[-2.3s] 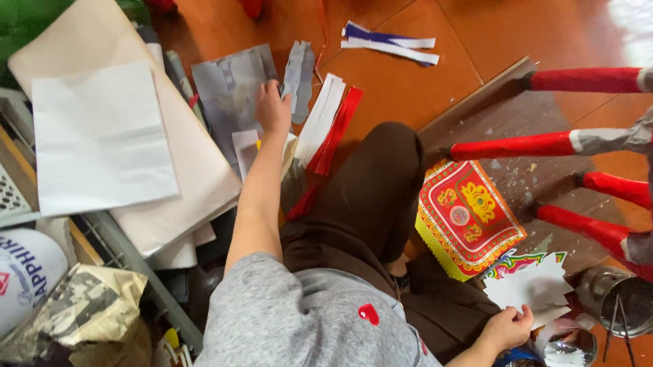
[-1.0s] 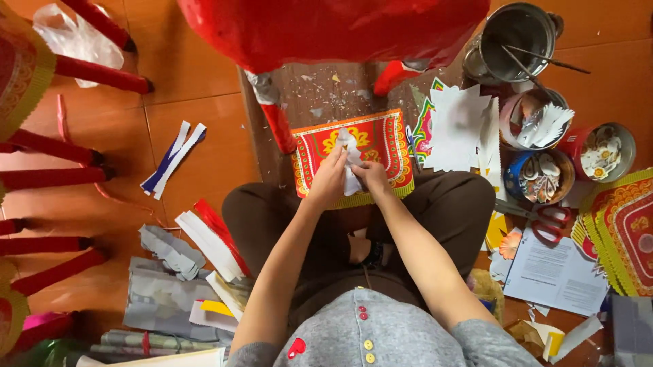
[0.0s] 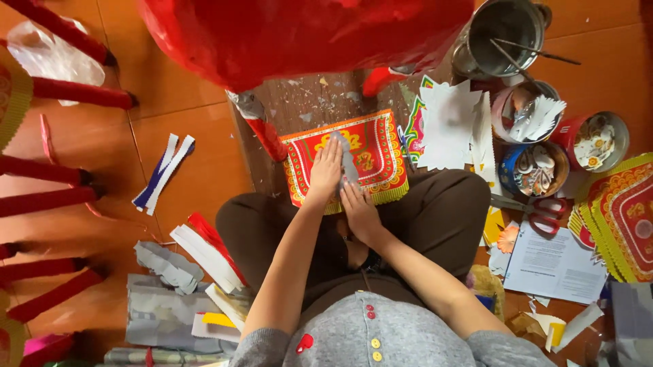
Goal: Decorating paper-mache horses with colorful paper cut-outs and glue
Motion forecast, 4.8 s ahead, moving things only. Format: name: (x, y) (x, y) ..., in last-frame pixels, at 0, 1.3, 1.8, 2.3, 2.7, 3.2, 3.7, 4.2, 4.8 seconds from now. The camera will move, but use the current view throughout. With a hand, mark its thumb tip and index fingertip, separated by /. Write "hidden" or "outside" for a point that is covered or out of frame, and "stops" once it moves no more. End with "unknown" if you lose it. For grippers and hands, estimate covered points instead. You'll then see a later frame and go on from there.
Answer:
gray paper cut-out: (346, 163) (344, 164) (344, 164) (341, 180) (343, 185) (346, 191) (361, 189) (370, 134) (356, 95)
red and yellow paper saddle panel: (345, 161) (344, 168) (342, 171) (345, 177) (349, 179) (353, 180) (356, 187) (376, 140) (361, 92)
left hand: (342, 167)/(340, 143) (277, 194)/(276, 189) (278, 205)/(280, 203) (336, 156)/(329, 143) (334, 163)/(327, 148) (325, 148)/(314, 140) (340, 179)/(328, 147) (278, 141)/(278, 143) (254, 85)/(254, 92)
right hand: (347, 207)/(340, 191) (381, 136)/(395, 125) (374, 143)/(376, 147) (338, 174)/(341, 172) (340, 191)/(349, 190) (362, 164)/(366, 153) (366, 174)/(352, 167) (481, 83)/(479, 78) (469, 36)/(471, 48)

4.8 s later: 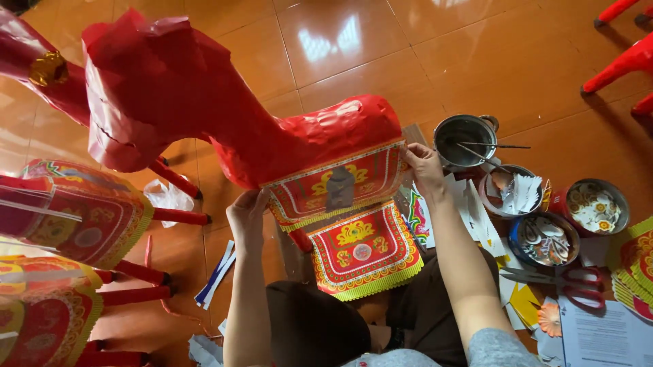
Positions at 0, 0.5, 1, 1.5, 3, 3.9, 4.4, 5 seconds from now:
red and yellow paper saddle panel: (339, 187) (336, 183) (335, 179) (333, 182) (324, 193) (328, 188) (336, 184) (342, 174)
left hand: (269, 188)/(269, 192) (264, 189)/(263, 190) (325, 157)/(327, 145) (353, 135)/(330, 118) (248, 186)/(205, 174) (274, 187)/(212, 150) (267, 185)/(209, 150) (201, 303)/(200, 305)
right hand: (396, 146)/(400, 152) (393, 143)/(399, 145) (390, 146)/(395, 147) (386, 144)/(393, 145) (358, 174)/(363, 165) (364, 173)/(356, 160) (401, 148)/(396, 138) (438, 250)/(445, 253)

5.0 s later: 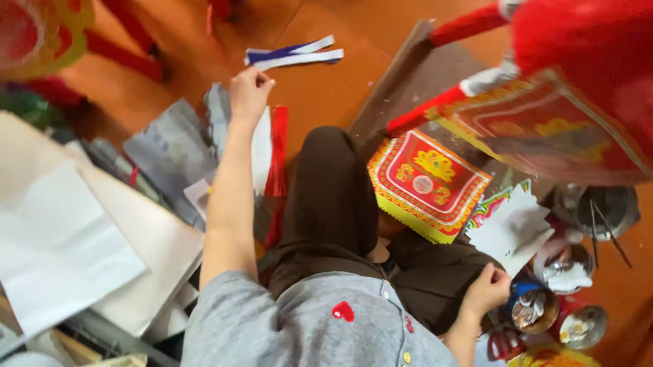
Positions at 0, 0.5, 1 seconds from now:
left hand: (272, 81)/(270, 82) (261, 106)/(254, 106) (247, 103)/(255, 104)
right hand: (492, 264)/(492, 270) (476, 252)/(477, 257) (477, 252)/(476, 257)

